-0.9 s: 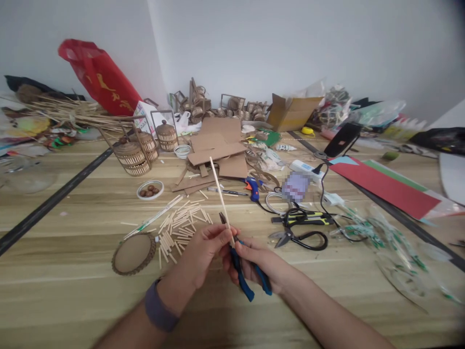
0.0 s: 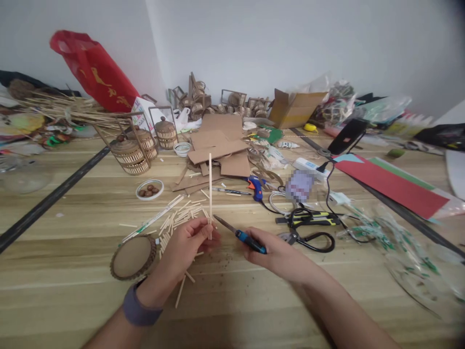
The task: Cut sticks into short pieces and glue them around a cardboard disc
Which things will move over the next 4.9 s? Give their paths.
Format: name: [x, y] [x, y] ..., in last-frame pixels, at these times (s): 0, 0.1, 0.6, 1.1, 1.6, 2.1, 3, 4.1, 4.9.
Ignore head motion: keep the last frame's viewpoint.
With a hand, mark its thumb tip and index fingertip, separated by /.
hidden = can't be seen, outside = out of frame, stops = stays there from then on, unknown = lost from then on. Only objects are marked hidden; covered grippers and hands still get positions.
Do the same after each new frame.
blue-handled pliers: [243, 237] [243, 237] [240, 244] [239, 247] [239, 247] [238, 248] [237, 245] [242, 234] [232, 240]
long wooden stick: [211, 194] [214, 197] [234, 211] [234, 214] [235, 216] [234, 216] [233, 215] [248, 225] [255, 233]
bunch of short stick pieces: [209, 232] [209, 235] [219, 245] [219, 249] [219, 249] [220, 248] [218, 243] hidden hidden
left hand: [219, 225]/[216, 229] [218, 227]/[215, 231] [229, 243]/[227, 253] [229, 246]/[227, 258] [230, 246]/[227, 259] [227, 247]/[224, 262] [224, 242]/[219, 260] [218, 247]/[224, 254] [211, 262]/[221, 263]
right hand: [247, 255]/[245, 251] [248, 256]/[245, 252] [247, 267]/[238, 260] [247, 271]/[237, 263] [248, 274]/[239, 265] [247, 266]/[242, 265] [244, 267]/[239, 262] [242, 242]/[234, 230] [237, 246]/[235, 243]

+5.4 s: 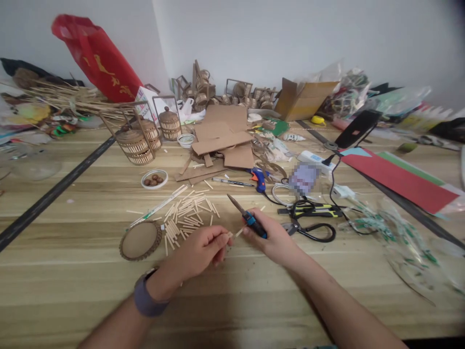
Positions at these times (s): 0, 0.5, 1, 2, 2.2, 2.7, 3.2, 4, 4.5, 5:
blue-handled pliers: [249, 219] [238, 233] [239, 232] [235, 230] [236, 230] [242, 231] [239, 236] stops
long wooden stick: [249, 222] [241, 230] [239, 232] [229, 214] [229, 211] [210, 199] [229, 219] stops
bunch of short stick pieces: [227, 237] [228, 247] [227, 254] [225, 239] [224, 236] [203, 220] [218, 237] stops
left hand: [231, 234]/[230, 248] [239, 239]/[233, 251] [244, 243]/[238, 258] [240, 234]/[237, 245] [236, 228]/[234, 242] [214, 215]/[213, 220] [231, 233]/[229, 244] [236, 236]/[231, 251] [234, 236]/[230, 249] [231, 235]/[224, 251]
right hand: [243, 229]/[245, 227] [235, 243]/[226, 225] [234, 240]/[226, 228] [225, 250]/[228, 221] [221, 252]/[228, 221] [243, 241]/[240, 246] [241, 247]/[234, 251] [240, 256]/[228, 246] [237, 255]/[230, 249] [235, 254]/[231, 250]

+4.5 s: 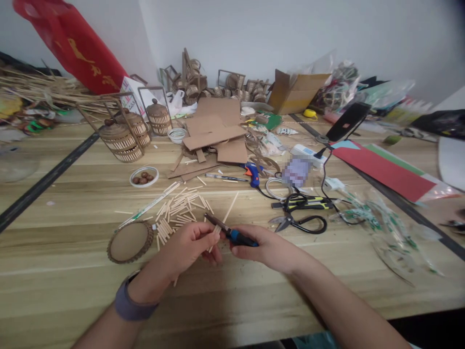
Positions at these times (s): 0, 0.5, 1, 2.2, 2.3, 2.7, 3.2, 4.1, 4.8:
blue-handled pliers: [232, 235] [231, 234] [232, 236] [255, 211] [250, 219] [236, 220] [233, 222] [233, 234] [234, 227]
long wooden stick: [225, 218] [225, 218] [225, 218] [219, 205] [227, 214] [230, 230] [228, 231] [224, 245] [222, 240]
bunch of short stick pieces: [214, 237] [213, 236] [213, 235] [208, 221] [214, 228] hidden hidden hidden [220, 237]
left hand: [227, 233]/[225, 246] [225, 232]/[218, 248] [224, 230]/[224, 242] [213, 220]/[212, 234] [216, 227]/[213, 241] [214, 238]/[217, 243] [211, 242]/[217, 246] [228, 234]/[225, 253] [233, 235]/[227, 247]
right hand: [231, 252]/[225, 246] [230, 251]/[225, 246] [235, 256]/[224, 248] [242, 223]/[238, 210] [241, 224]/[236, 212] [234, 228]/[236, 221] [232, 229]/[236, 226] [237, 243]/[221, 225] [227, 240]/[224, 211]

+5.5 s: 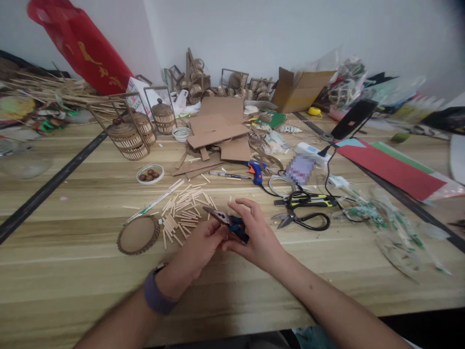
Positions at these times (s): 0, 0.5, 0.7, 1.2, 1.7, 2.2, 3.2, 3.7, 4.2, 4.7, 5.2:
blue-handled pliers: [233, 224] [244, 226] [242, 227] [239, 229] [239, 231] [239, 231] [239, 230] [251, 209] [237, 221] [236, 221] [253, 214]
long wooden stick: [230, 215] [214, 204] [214, 204] [226, 214] [231, 217] [231, 216] [231, 216] [217, 203] [231, 228] [231, 229] [237, 225]
bunch of short stick pieces: [214, 222] [206, 215] [206, 214] [217, 226] [221, 229] [222, 227] [221, 226] [210, 212] [227, 230] [226, 231] [226, 227]
left hand: [236, 225]/[235, 231] [219, 214]/[214, 224] [218, 214]/[215, 222] [230, 223]/[226, 238] [232, 225]/[231, 244] [232, 225]/[226, 244] [225, 225]/[218, 243] [214, 211]/[217, 224] [219, 232]/[222, 238] [221, 234]/[223, 241] [234, 227]/[228, 244]
right hand: [221, 243]/[227, 205] [237, 237]/[239, 239] [236, 241]/[234, 241] [235, 243]/[232, 243] [237, 246]/[224, 235] [236, 245]/[228, 239] [236, 246]/[228, 241] [243, 219]/[240, 215] [235, 229]/[235, 226] [236, 230]/[236, 228] [238, 224]/[242, 223]

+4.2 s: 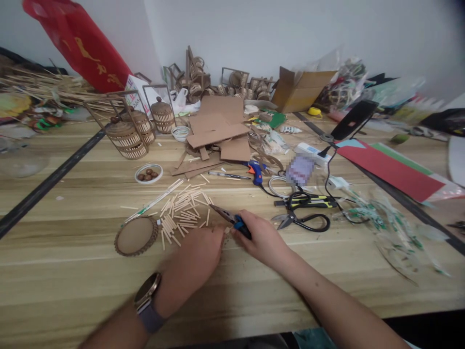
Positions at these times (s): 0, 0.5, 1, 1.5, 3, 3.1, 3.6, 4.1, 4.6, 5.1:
blue-handled pliers: [236, 222] [235, 222] [253, 215] [235, 232] [241, 212] [242, 211] [241, 211] [240, 211] [238, 214] [237, 214]
long wooden stick: [230, 229] [230, 229] [237, 226] [226, 242] hidden hidden hidden hidden hidden hidden
bunch of short stick pieces: [226, 231] [226, 231] [226, 228] [221, 240] [217, 227] [216, 226] [196, 217] hidden hidden hidden
pair of wooden chopsticks: [155, 201] [155, 201] [155, 201] [155, 201] [155, 201] [155, 201] [155, 201] [155, 201] [164, 193] [163, 192]
clear green-printed chopstick wrapper: [143, 209] [143, 209] [143, 209] [143, 209] [143, 209] [143, 209] [143, 209] [143, 209] [153, 201] [161, 194]
left hand: [218, 233]/[221, 238] [220, 235]/[222, 242] [233, 229]/[227, 245] [238, 231]/[233, 248] [228, 219]/[227, 229] [228, 219]/[225, 229] [206, 211]/[205, 216] [203, 205]/[206, 207] [166, 198]/[163, 206] [158, 199]/[158, 202]
right hand: [234, 229]/[235, 226] [236, 231]/[236, 229] [238, 225]/[241, 224] [237, 242]/[227, 233] [231, 221]/[232, 208] [232, 220]/[233, 209] [232, 216]/[231, 211] [232, 217]/[231, 213] [233, 220]/[229, 216] [233, 220]/[229, 218]

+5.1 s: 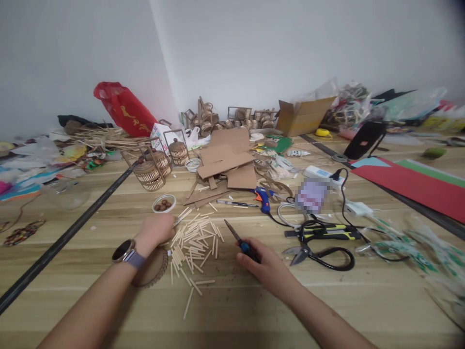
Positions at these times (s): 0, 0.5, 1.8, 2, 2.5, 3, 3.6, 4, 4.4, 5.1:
blue-handled pliers: [243, 246] [268, 242] [262, 252] [267, 245] [243, 267] [241, 265] [325, 248] [420, 218] [235, 270] [260, 244]
pair of wooden chopsticks: [174, 222] [198, 210] [251, 242] [253, 245] [230, 267] [210, 245] [201, 241] [214, 252] [234, 282] [244, 265]
clear green-printed chopstick wrapper: [173, 224] [198, 212] [243, 259] [248, 265] [253, 309] [269, 311] [365, 312] [431, 269] hidden hidden
left hand: [170, 228]/[170, 232] [191, 219]/[191, 225] [245, 268]/[236, 293] [232, 252]/[233, 274] [223, 240]/[227, 251] [201, 227]/[204, 233] [189, 222]/[191, 226] [204, 225]/[204, 232] [223, 240]/[224, 250] [237, 260]/[245, 267]
right hand: [238, 253]/[236, 250] [249, 241]/[257, 244] [246, 246]/[248, 260] [249, 239]/[250, 253] [230, 273]/[243, 283] [234, 272]/[240, 279] [320, 252]/[324, 259] [404, 218]/[421, 229] [234, 285]/[235, 284] [246, 247]/[254, 255]

